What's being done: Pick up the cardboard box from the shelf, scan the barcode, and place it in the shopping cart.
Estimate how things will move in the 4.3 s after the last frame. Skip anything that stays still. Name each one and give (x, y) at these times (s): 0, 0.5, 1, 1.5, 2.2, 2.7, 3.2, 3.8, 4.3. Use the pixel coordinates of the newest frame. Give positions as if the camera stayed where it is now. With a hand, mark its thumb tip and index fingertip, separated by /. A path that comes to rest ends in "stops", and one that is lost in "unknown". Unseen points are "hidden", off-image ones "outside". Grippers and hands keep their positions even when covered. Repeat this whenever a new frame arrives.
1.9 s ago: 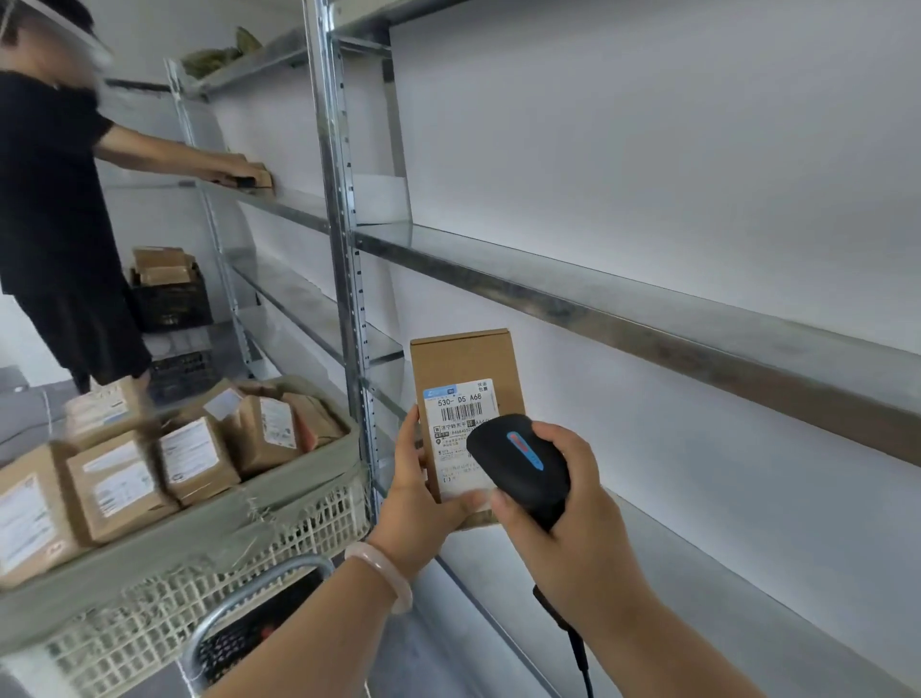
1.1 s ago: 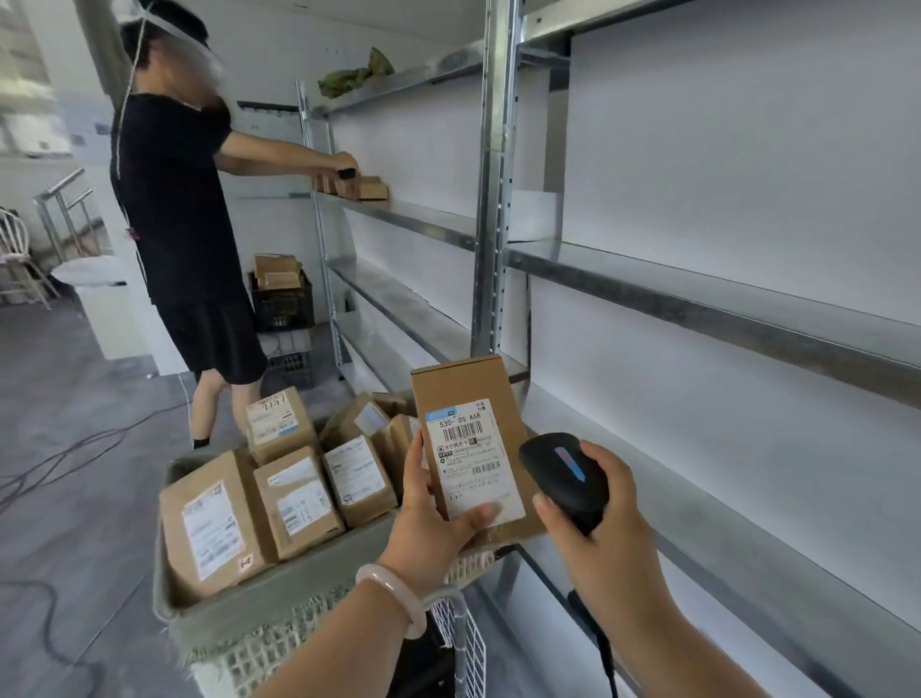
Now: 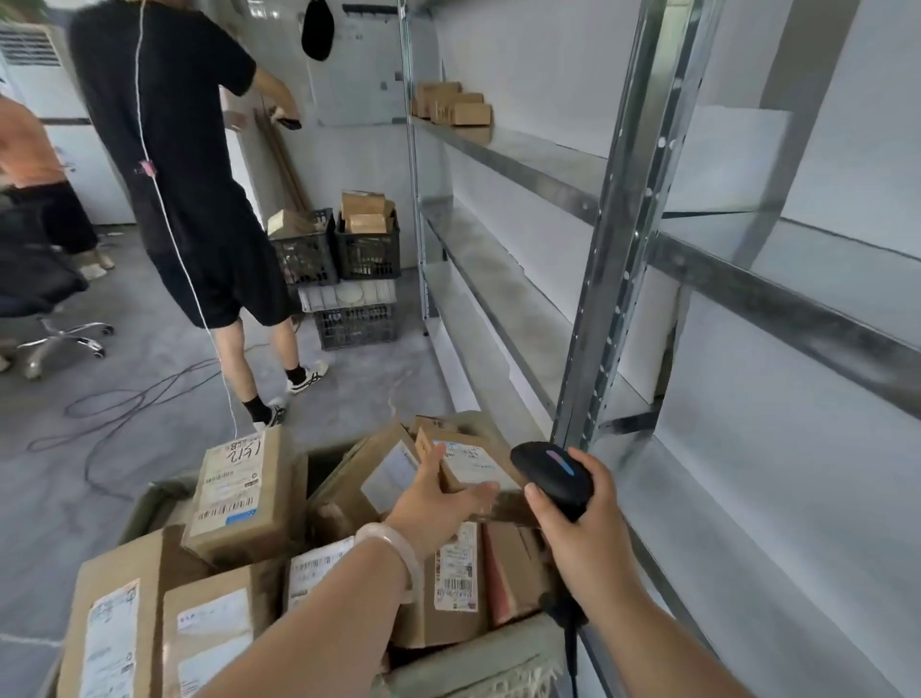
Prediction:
black barcode scanner: (553, 475) (512, 460) (534, 462) outside hidden hidden hidden hidden hidden
left hand: (496, 481)/(444, 437) (475, 480)/(443, 450) (495, 470)/(463, 421) (733, 694)/(714, 553) unknown
right hand: (527, 489)/(562, 450) (493, 468)/(522, 437) (511, 477)/(547, 438) outside unknown

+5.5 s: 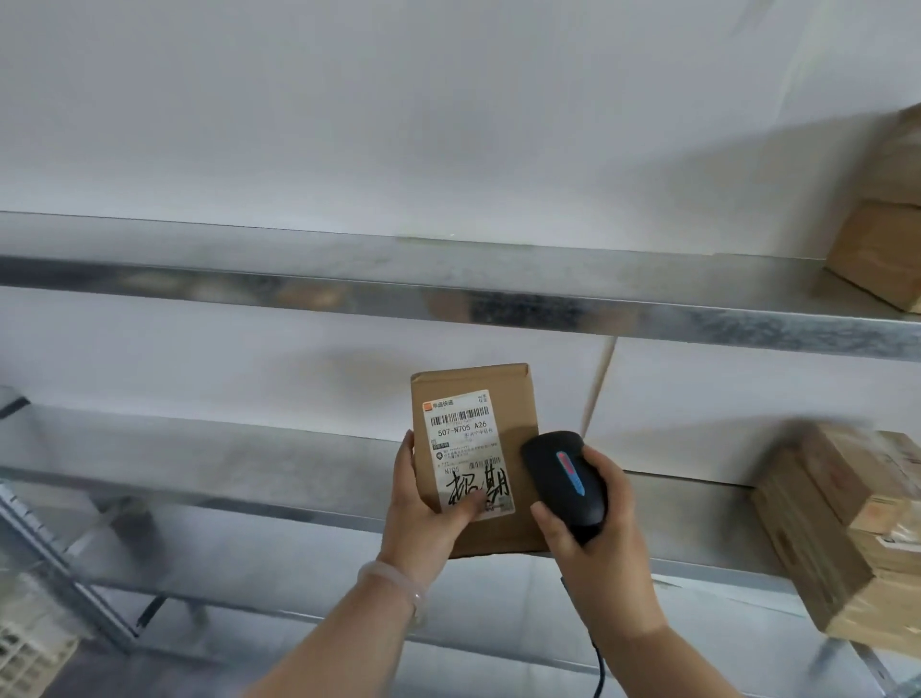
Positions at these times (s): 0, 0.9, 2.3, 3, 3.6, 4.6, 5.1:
black barcode scanner: (564, 479) (399, 551) outside outside outside outside outside
cardboard box with handwritten label: (478, 458) (322, 505) outside outside outside outside outside
left hand: (485, 496)/(431, 433) (349, 562)/(259, 515) outside outside outside outside outside
right hand: (532, 512)/(577, 455) (371, 613)/(401, 517) outside outside outside outside outside

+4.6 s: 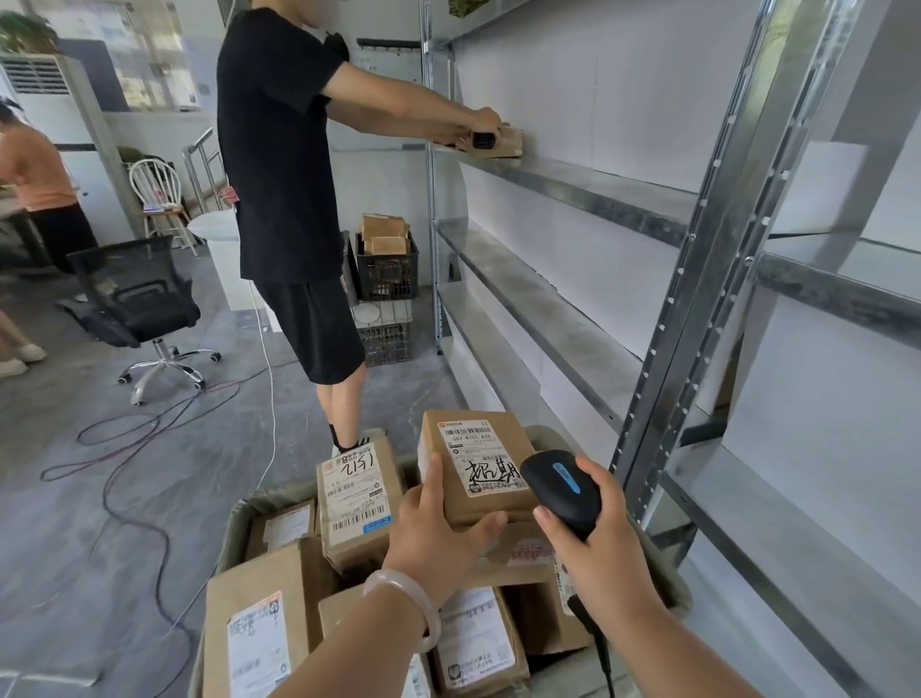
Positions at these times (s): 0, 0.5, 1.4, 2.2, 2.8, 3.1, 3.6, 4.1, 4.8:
black barcode scanner: (561, 491) (573, 492) (588, 497) (600, 502) (611, 519) (633, 538) (761, 662) outside hidden
left hand: (504, 508)/(430, 446) (517, 501)/(446, 435) (525, 501)/(477, 435) (528, 527)/(487, 444) (538, 530)/(487, 442) (561, 542)/(507, 448) (644, 648)/(588, 526) outside/(904, 676) unknown
right hand: (535, 511)/(574, 456) (549, 512)/(587, 461) (564, 514)/(603, 464) (577, 520)/(617, 468) (584, 541)/(626, 483) (603, 566)/(650, 499) (721, 696)/(779, 612) outside unknown

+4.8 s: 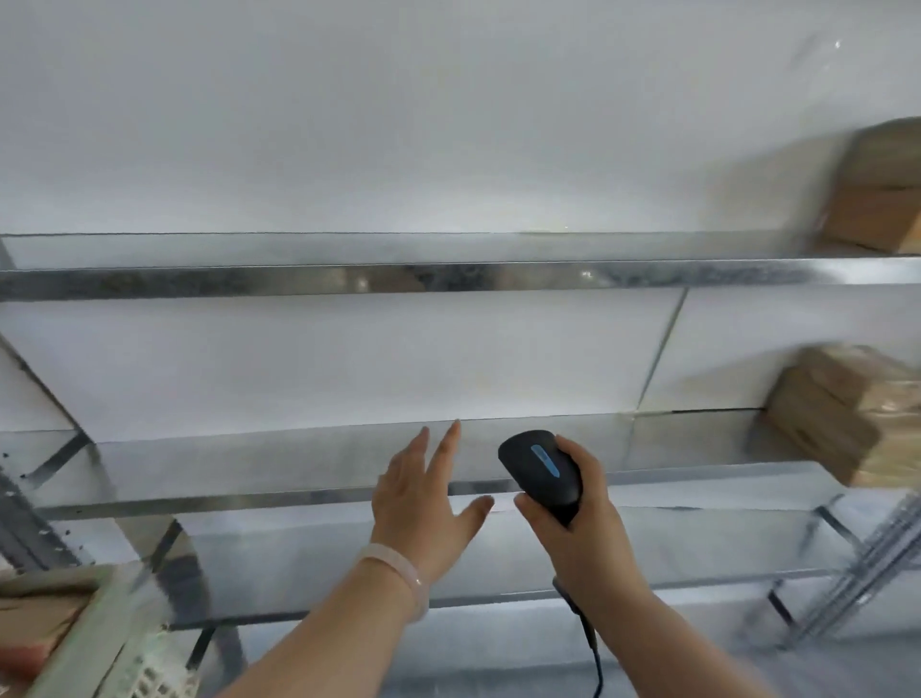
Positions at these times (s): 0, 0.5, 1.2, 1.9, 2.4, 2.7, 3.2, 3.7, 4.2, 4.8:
black barcode scanner: (541, 471) (788, 445) (888, 428) outside outside outside outside outside outside outside
left hand: (489, 485)/(449, 412) (730, 457)/(691, 385) (818, 434)/(791, 366) (833, 414)/(817, 349) outside/(916, 346) outside/(920, 348) (903, 385)/(880, 329) (888, 376)/(875, 326) (901, 364)/(875, 325) (892, 371)/(837, 351)
right hand: (520, 497)/(552, 441) (760, 469)/(800, 420) (854, 444)/(911, 405) (899, 423)/outside outside outside outside outside outside (915, 356)/outside

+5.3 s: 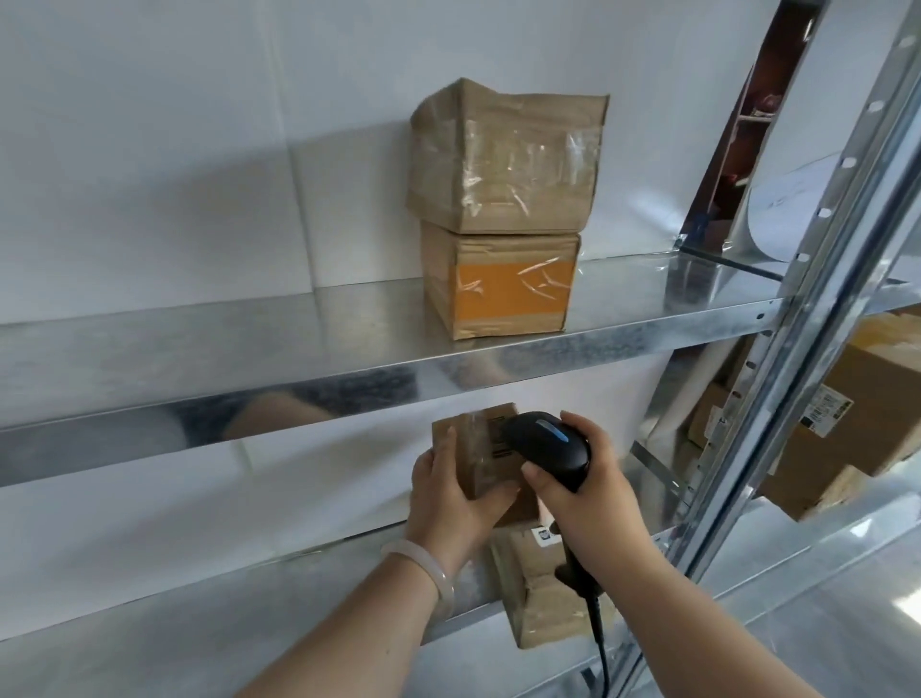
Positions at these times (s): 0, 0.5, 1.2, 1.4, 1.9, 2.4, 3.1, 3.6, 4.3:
black barcode scanner: (548, 446) (344, 512) (97, 584) (111, 570) (76, 586) (78, 590) (99, 573) (116, 552) (92, 560)
small taped cardboard box: (485, 463) (283, 542) (77, 625) (59, 627) (30, 653) outside (1, 647) (49, 636) (83, 621)
left hand: (517, 478)/(459, 423) (286, 562)/(249, 495) (36, 620)/outside (2, 635)/outside outside outside outside outside outside
right hand: (527, 467)/(561, 414) (320, 536)/(363, 472) (76, 630)/(105, 546) (91, 613)/(123, 526) (64, 631)/(77, 548) (46, 646)/(84, 545) (74, 624)/(109, 525) (86, 607)/(124, 503) (81, 611)/(94, 524)

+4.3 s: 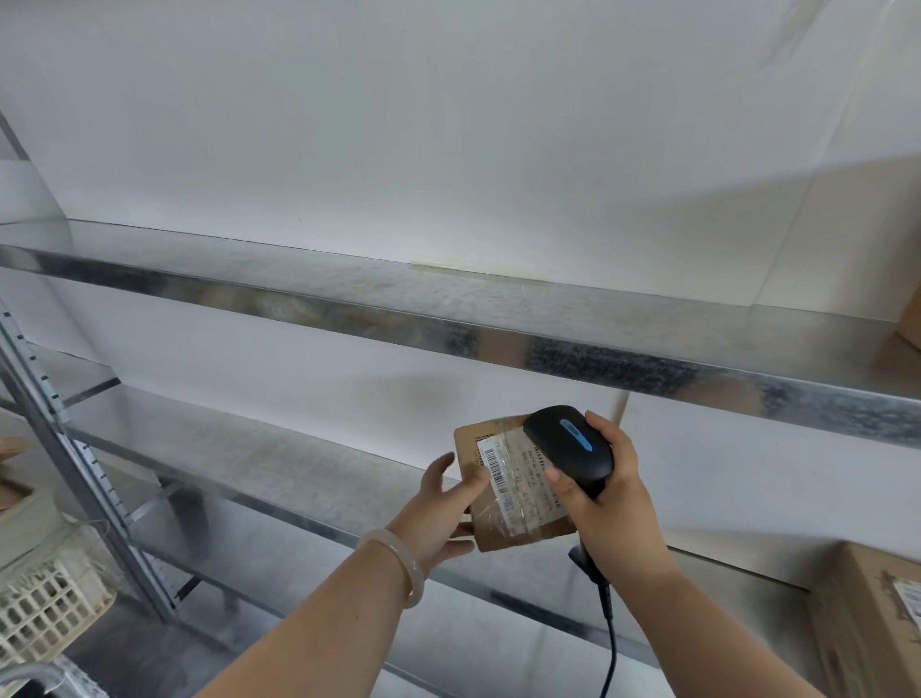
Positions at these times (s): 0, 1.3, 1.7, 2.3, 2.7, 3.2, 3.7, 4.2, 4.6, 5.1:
black barcode scanner: (570, 446) (575, 456) (567, 461) (521, 479) (462, 493) (255, 526) (17, 541) outside outside outside
small taped cardboard box: (515, 482) (515, 491) (515, 505) (446, 500) (390, 500) (218, 496) (34, 499) outside outside outside
left hand: (489, 471)/(465, 458) (483, 469)/(447, 425) (482, 484)/(471, 444) (410, 489)/(385, 457) (351, 488)/(328, 456) (177, 486)/(164, 450) outside outside outside outside
right hand: (551, 474)/(582, 423) (556, 485)/(586, 431) (549, 490)/(581, 434) (506, 514)/(534, 449) (447, 532)/(468, 462) (243, 565)/(258, 496) (2, 588)/(15, 507) outside outside outside

